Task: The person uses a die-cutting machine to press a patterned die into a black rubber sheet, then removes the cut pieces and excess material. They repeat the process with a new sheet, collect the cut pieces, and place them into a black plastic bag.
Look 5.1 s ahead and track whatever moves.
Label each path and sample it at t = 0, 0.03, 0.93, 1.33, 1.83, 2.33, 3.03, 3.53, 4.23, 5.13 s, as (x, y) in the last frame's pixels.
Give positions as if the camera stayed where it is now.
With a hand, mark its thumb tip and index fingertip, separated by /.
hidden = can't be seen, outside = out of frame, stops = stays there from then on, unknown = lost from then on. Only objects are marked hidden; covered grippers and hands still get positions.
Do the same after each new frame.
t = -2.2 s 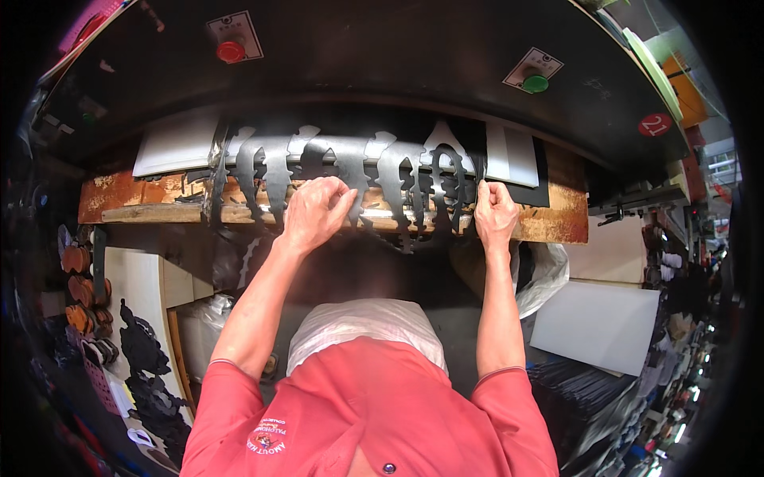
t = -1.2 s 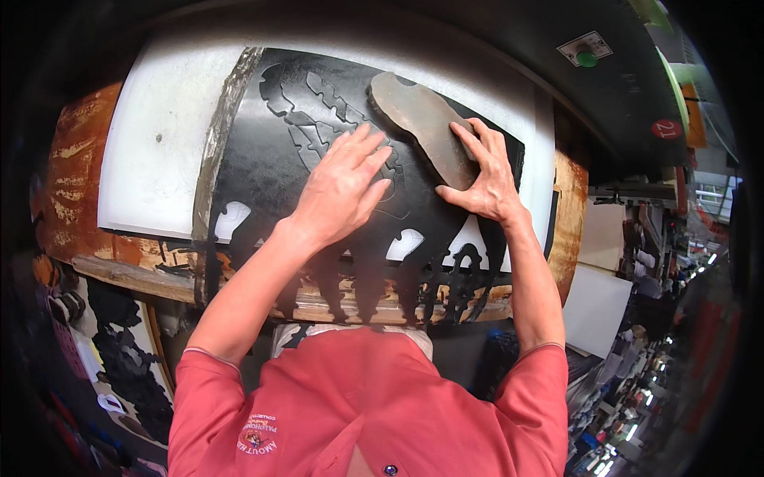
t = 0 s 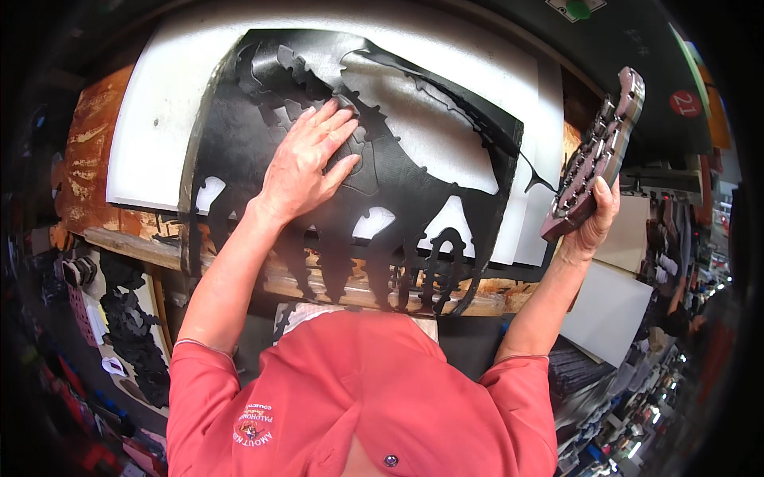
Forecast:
black rubber sheet with cutouts: (352, 191) (352, 192) (355, 171) (326, 189) (326, 189) (326, 189) (326, 189) (326, 189) (323, 203) (320, 199)
sole-shaped metal cutting die: (597, 155) (599, 158) (623, 178) (597, 199) (544, 203) stops
notched black rubber cut pieces: (292, 101) (292, 101) (292, 101) (292, 101) (292, 101) (294, 134) (275, 138) (286, 121) (292, 109) (327, 92)
left hand: (352, 158)/(354, 123) (352, 158)/(354, 124) (435, 179)/(449, 149) (432, 172)/(444, 151) (333, 189)/(331, 148) (275, 196)/(296, 187) (297, 189)/(300, 201) (292, 238)/(291, 205) (323, 156)/(334, 172) (267, 158)/(293, 162)
right hand: (600, 178)/(601, 150) (602, 181)/(603, 155) (623, 198)/(631, 173) (586, 204)/(605, 195) (523, 220)/(557, 198) (357, 158)/(357, 139) (355, 175)/(350, 150) (373, 142)/(370, 143) (381, 106)/(384, 104) (386, 107)/(380, 122)

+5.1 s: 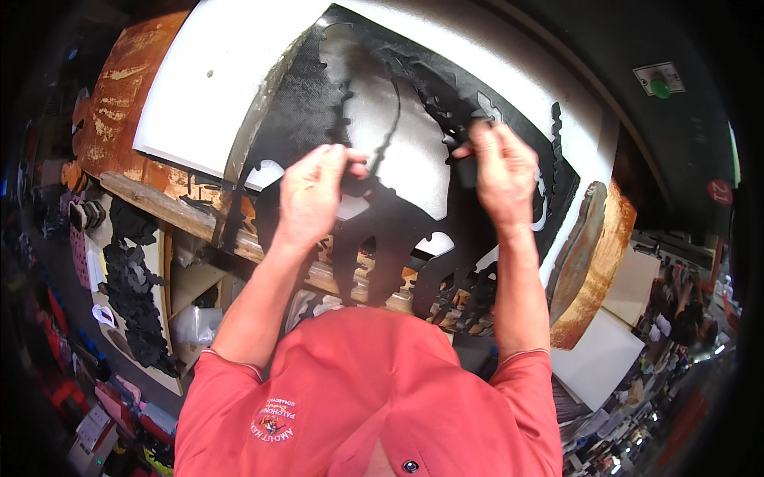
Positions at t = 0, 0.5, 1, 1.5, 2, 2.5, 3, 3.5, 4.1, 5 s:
black rubber sheet with cutouts: (388, 203) (396, 207) (422, 213) stops
notched black rubber cut pieces: (451, 105) (663, 170) (524, 177) (523, 171) (516, 167) (539, 163) (529, 176) (526, 179) (549, 175) (559, 144)
left hand: (341, 146)/(364, 155) (291, 139)/(310, 131) (444, 206)/(432, 184) (445, 211)/(432, 184) (489, 200)/(488, 196) (501, 200)/(482, 185) (512, 198)/(506, 201) (503, 212)/(513, 191) (489, 194)/(495, 189) (494, 198)/(493, 207)
right hand: (473, 127)/(463, 139) (668, 178)/(664, 176) (519, 221)/(523, 203) (507, 219)/(521, 203) (508, 228)/(514, 202) (541, 198)/(542, 201) (517, 203)/(509, 212) (514, 201)/(506, 209) (536, 191)/(523, 192) (577, 192)/(574, 182)

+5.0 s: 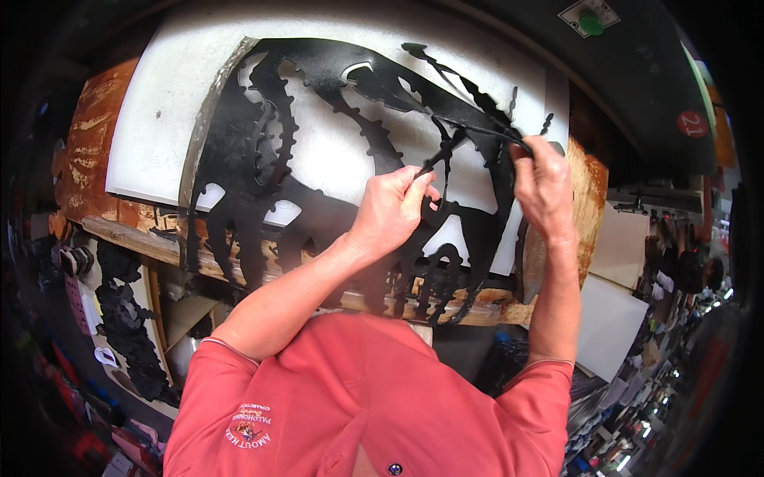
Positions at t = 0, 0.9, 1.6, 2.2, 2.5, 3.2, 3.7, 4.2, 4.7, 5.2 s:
black rubber sheet with cutouts: (352, 205) (348, 192) (328, 214) stops
notched black rubber cut pieces: (483, 107) (621, 161) (468, 147) (391, 103) (366, 103) (334, 99) (269, 144) (106, 265) (141, 387) (168, 371)
left hand: (430, 178)/(434, 188) (397, 187)/(400, 182) (464, 211)/(486, 160) (376, 104)/(412, 95) (320, 73)/(349, 79) (266, 85)/(298, 73) (256, 194)/(252, 162) (92, 298)/(87, 281) (137, 391)/(140, 391) (154, 379)/(163, 396)
right hand: (523, 155)/(519, 145) (631, 186)/(624, 192) (491, 185)/(465, 175) (465, 153)/(502, 68) (362, 209)/(371, 114) (304, 186)/(327, 90) (282, 240)/(243, 154) (241, 140)/(245, 112) (269, 112)/(265, 100) (272, 117)/(272, 90)

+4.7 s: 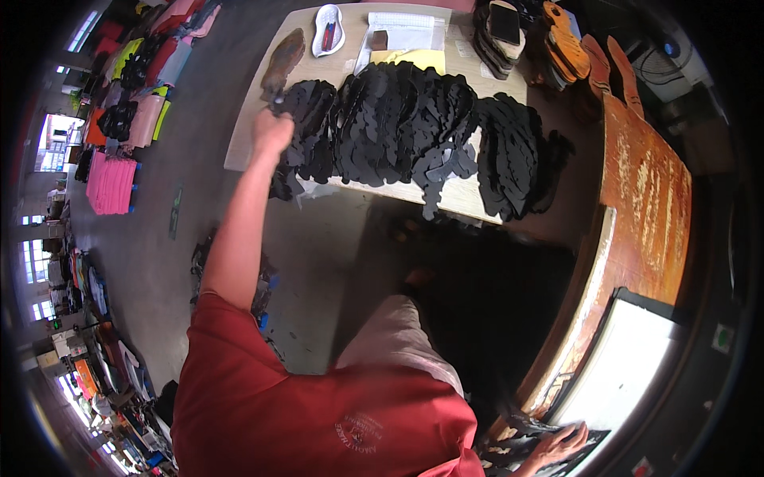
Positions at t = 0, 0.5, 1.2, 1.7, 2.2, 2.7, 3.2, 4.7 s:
black rubber sheet with cutouts: (537, 447) (537, 447) (532, 470) (510, 467) (503, 471) (476, 475) outside (150, 371)
left hand: (287, 116)/(284, 114) (288, 101)/(261, 108) (564, 237)/(571, 238) (553, 409)/(571, 387) (537, 402)/(532, 400) (545, 431)/(533, 427) outside (169, 417)/(167, 408)
right hand: (573, 429)/(580, 426) (569, 438)/(582, 434) (557, 406)/(575, 416) outside outside outside (341, 463)/(341, 453) (97, 358)/(90, 344)

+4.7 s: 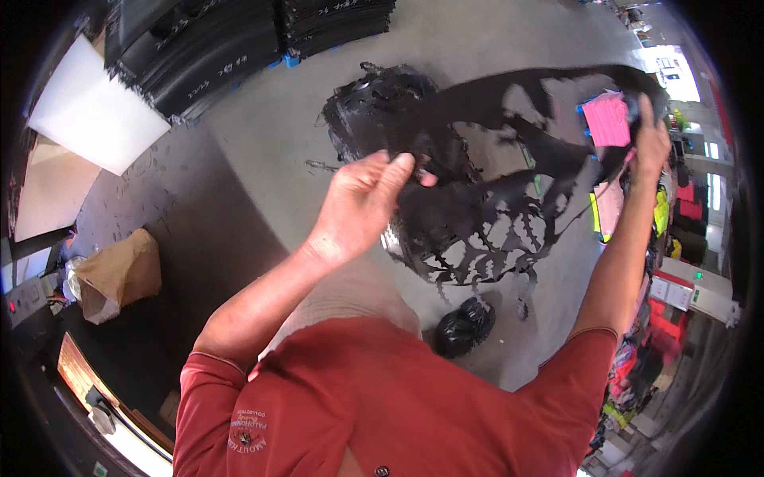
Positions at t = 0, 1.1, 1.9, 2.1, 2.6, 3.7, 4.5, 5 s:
black rubber sheet with cutouts: (501, 185) (412, 127) (412, 127) (412, 127) (412, 127) hidden hidden hidden
uncut black rubber sheet: (73, 376) (73, 376) outside outside outside outside (60, 108) (63, 174)
left hand: (406, 158)/(425, 182) (251, 14)/(251, 16) outside outside outside (115, 31)/(120, 34) (94, 195)/(98, 192) (104, 272)/(110, 273)
right hand: (633, 96)/(643, 102) (379, 98)/(381, 106) outside outside outside unknown

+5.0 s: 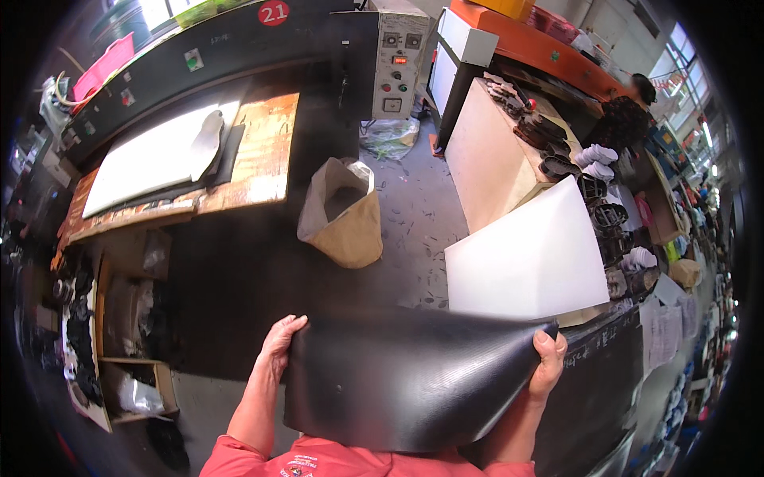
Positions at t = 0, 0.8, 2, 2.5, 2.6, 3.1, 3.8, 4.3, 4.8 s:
sole-shaped metal cutting die: (205, 145) (205, 145) (205, 145) (205, 145) (205, 145) (205, 145) (205, 145) (219, 141) (223, 144)
uncut black rubber sheet: (406, 376) (383, 373) (182, 221) (166, 188) (168, 179) (169, 174) stops
left hand: (305, 318)/(302, 321) (393, 313)/(392, 314) (132, 298)/(136, 292) (105, 209)/(110, 207) (110, 170)/(110, 169) (133, 186)/(127, 177) (124, 174)/(123, 172) (144, 175)/(143, 160) (150, 175)/(151, 158)
right hand: (535, 337)/(526, 345) (439, 455)/(430, 459) (240, 246)/(249, 241) (212, 172)/(219, 171) (210, 132)/(220, 134) (184, 176)/(188, 163) (200, 157)/(211, 158) (207, 169)/(226, 142) (213, 175)/(230, 141)

